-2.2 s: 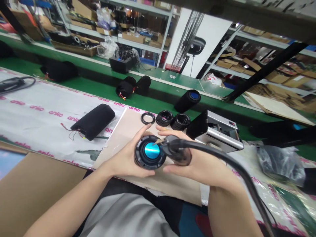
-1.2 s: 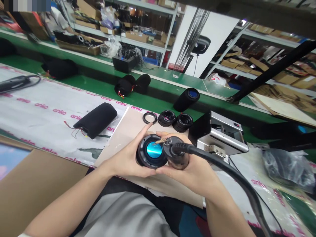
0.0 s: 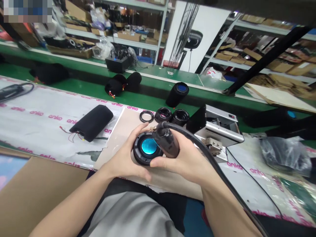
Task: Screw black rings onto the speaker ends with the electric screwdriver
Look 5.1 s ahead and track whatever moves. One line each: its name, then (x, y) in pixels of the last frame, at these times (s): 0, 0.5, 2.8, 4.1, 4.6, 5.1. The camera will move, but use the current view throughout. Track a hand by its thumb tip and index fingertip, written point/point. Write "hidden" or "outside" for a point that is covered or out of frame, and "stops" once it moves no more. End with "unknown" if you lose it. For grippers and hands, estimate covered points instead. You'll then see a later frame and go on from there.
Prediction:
black cylindrical speaker: (148, 149) (148, 149) (192, 159) (192, 157) (189, 160) (192, 159)
black plastic ring: (148, 147) (148, 149) (193, 158) (192, 155) (187, 161) (193, 157)
left hand: (157, 180)/(148, 123) (159, 161)/(152, 132) (203, 180)/(193, 143) (209, 185)/(194, 143) (217, 187)/(200, 154) (205, 181)/(192, 141)

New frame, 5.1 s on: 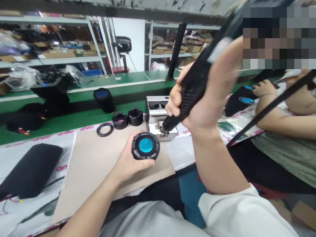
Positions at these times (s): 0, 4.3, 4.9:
black electric screwdriver: (202, 76) hidden (99, 131)
black cylindrical speaker: hidden (24, 101) (35, 175)
left hand: (157, 160)/(143, 132) (31, 94)/(30, 95) (39, 194)/(34, 162)

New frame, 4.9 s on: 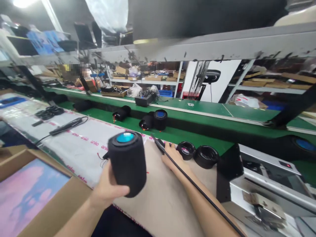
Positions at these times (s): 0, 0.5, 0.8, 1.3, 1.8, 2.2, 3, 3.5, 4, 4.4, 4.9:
black electric screwdriver: (162, 147) (200, 179) (195, 201) (190, 189) (199, 190) (185, 200) (187, 192) (187, 186) (186, 192) (183, 193) (205, 188)
black cylindrical speaker: (127, 163) (164, 183) (160, 191) (161, 195) (169, 201) (169, 204) (162, 192) (161, 190) (160, 187) (160, 190) (160, 192)
black plastic ring: (170, 147) (180, 154) (175, 174) (168, 189) (179, 199) (177, 200) (169, 188) (167, 186) (166, 183) (166, 187) (183, 180)
left hand: (128, 183)/(127, 150) (167, 210)/(152, 167) (169, 220)/(153, 169) (167, 222)/(165, 170) (174, 226)/(155, 173) (185, 228)/(166, 176) (170, 221)/(162, 166) (164, 213)/(167, 168) (164, 212)/(155, 159) (166, 218)/(154, 158) (170, 219)/(166, 169)
right hand: (159, 151)/(163, 146) (176, 165)/(186, 155) (173, 186)/(178, 171) (173, 209)/(177, 173) (180, 226)/(175, 165) outside/(168, 182) (163, 211)/(177, 178) (169, 213)/(168, 169) (161, 209)/(175, 172) (166, 220)/(166, 171) (177, 203)/(188, 166)

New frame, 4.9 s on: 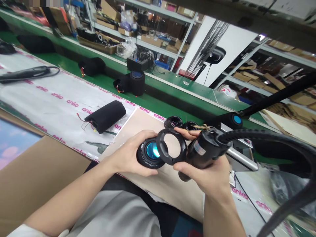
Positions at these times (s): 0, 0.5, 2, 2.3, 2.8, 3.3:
black electric screwdriver: (201, 151) (176, 153) (165, 153) (209, 158) outside outside
black cylindrical speaker: (150, 153) (152, 154) (149, 154) (151, 151) (179, 162) (194, 171)
black plastic ring: (171, 145) (155, 152) (152, 151) (151, 149) (180, 160) (194, 169)
left hand: (156, 173)/(159, 135) (159, 177)/(154, 125) (158, 182)/(155, 130) (163, 169)/(154, 133) (185, 176)/(182, 144) (199, 188)/(198, 154)
right hand: (168, 162)/(188, 132) (152, 172)/(161, 136) (155, 164)/(159, 138) (190, 152)/(195, 137) unknown

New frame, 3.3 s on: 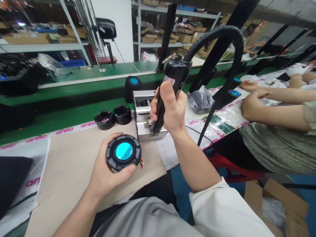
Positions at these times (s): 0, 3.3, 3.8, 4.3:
black electric screwdriver: (168, 92) hidden hidden (193, 65)
black cylindrical speaker: (123, 153) (121, 150) (119, 160) (125, 151)
left hand: (136, 162)/(121, 136) (138, 161)/(124, 135) (138, 158)/(130, 140) (137, 161)/(122, 133)

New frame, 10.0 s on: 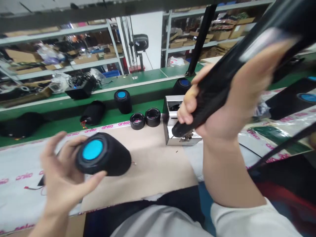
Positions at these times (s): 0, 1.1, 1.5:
black electric screwdriver: (232, 72) (232, 130) (171, 145)
black cylindrical speaker: (104, 155) (136, 167) (141, 170)
left hand: (116, 174)/(75, 135) (150, 181)/(130, 148) (154, 183)/(129, 152)
right hand: (255, 46)/(193, 87) (274, 112)/(248, 109) (150, 139)/(158, 139)

